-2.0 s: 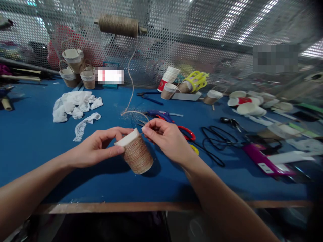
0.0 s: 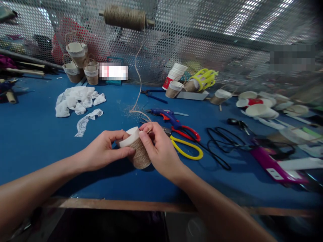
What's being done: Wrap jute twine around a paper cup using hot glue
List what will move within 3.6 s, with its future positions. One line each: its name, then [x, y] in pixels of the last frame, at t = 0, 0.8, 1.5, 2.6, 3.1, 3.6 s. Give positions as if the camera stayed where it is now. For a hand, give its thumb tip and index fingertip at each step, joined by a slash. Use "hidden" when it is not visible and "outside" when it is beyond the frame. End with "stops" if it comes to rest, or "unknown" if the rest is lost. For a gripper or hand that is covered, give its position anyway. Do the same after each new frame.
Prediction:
twine-wrapped paper cup: [136, 149] [135, 145] [141, 141] [135, 134] stops
blue hot glue gun: [168, 116] [168, 116] [166, 114] [177, 117] [174, 141] hidden
jute twine strand: [136, 104] [135, 105] [131, 94] stops
left hand: [134, 149]/[128, 153] [134, 146]/[132, 150] [129, 141]/[123, 143] [125, 138]/[125, 140] stops
right hand: [142, 131]/[143, 134] [139, 134]/[141, 135] [163, 113]/[165, 112] [165, 128]/[159, 127] [169, 146]/[155, 148] unknown

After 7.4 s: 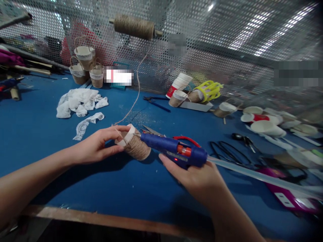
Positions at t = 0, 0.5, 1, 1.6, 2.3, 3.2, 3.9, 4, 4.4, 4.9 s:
twine-wrapped paper cup: [135, 144] [132, 142] [134, 143] [134, 142] [132, 141] [132, 151] [131, 152] [132, 153] [130, 154] [127, 161]
blue hot glue gun: hidden [171, 157] [175, 145] [173, 127] hidden [165, 120] stops
jute twine strand: [135, 102] [135, 102] [135, 102] [135, 102] [135, 102] [135, 98] [142, 98] stops
left hand: [123, 148]/[123, 150] [124, 146]/[123, 149] [124, 147]/[123, 151] [123, 144]/[122, 147] [122, 140]/[116, 143] [124, 146]/[122, 147] [121, 147]/[115, 149] [120, 147]/[115, 149] [115, 148]/[109, 147] [107, 151]/[107, 149]

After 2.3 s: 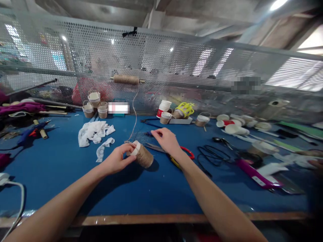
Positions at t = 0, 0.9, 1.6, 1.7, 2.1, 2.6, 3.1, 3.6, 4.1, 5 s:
twine-wrapped paper cup: [142, 155] [145, 162] [145, 162] [146, 162] [144, 163] [145, 166] [144, 165] [141, 167] [140, 170] [140, 172]
jute twine strand: [135, 122] [140, 126] [143, 126] [143, 126] [143, 126] [144, 126] [145, 127] [141, 130] [141, 132] [140, 133]
left hand: [136, 156]/[132, 158] [139, 159]/[137, 161] [138, 159]/[134, 161] [138, 159]/[134, 161] [135, 160]/[131, 160] [134, 160]/[132, 160] [134, 158]/[134, 158] [139, 165]/[137, 160] [138, 164]/[135, 166] [140, 162]/[137, 166]

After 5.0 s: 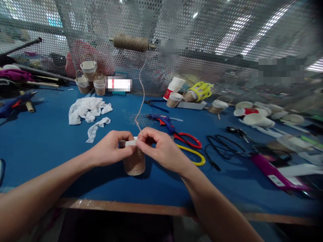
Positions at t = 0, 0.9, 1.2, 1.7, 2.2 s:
twine-wrapped paper cup: [134, 158] [139, 148] [139, 150] [144, 142] [140, 139]
blue hot glue gun: [165, 122] [165, 120] [164, 119] [179, 125] [179, 146]
jute twine strand: [139, 112] [141, 100] stops
left hand: [136, 147]/[132, 151] [136, 144]/[129, 147] [134, 146]/[127, 148] [135, 142]/[131, 147] [133, 140]/[129, 145]
right hand: [138, 142]/[141, 145] [163, 121]/[165, 119] [163, 119]/[165, 116] [168, 134]/[163, 136] [176, 152]/[158, 155]

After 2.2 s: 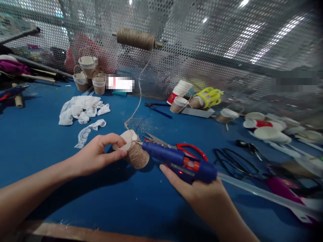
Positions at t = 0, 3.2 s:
blue hot glue gun: [182, 163] [180, 152]
left hand: [126, 150]/[121, 156] [122, 157]/[118, 161]
right hand: [178, 171]/[155, 172] [166, 158]/[163, 163]

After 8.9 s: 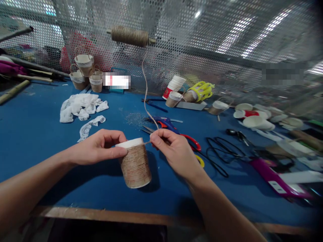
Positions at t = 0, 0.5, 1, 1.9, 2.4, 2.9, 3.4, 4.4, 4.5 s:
twine-wrapped paper cup: [134, 163] [137, 167] [139, 169] [133, 164] [133, 164] [131, 162] [131, 163] [143, 198] [143, 202]
jute twine strand: [145, 106] [146, 106] [147, 104] [149, 108] [148, 107] [145, 98] [144, 96] [119, 108] [118, 109]
spool of jute twine: [130, 36] [130, 36] [130, 36] [130, 36] [130, 36] [130, 36] [130, 36] [136, 14] [140, 18]
left hand: [128, 152]/[124, 154] [126, 155]/[122, 157] [124, 152]/[124, 155] [135, 161]/[127, 161] [133, 160]/[129, 158] [133, 149]/[132, 155] [132, 152]/[132, 156] [137, 193]/[131, 182] [137, 196]/[132, 185]
right hand: [149, 134]/[150, 142] [145, 135]/[145, 140] [151, 136]/[147, 140] [141, 147]/[147, 152] [142, 143]/[147, 149] [136, 144]/[144, 150] [136, 146]/[146, 154] [127, 169]/[135, 170] [123, 164]/[125, 168]

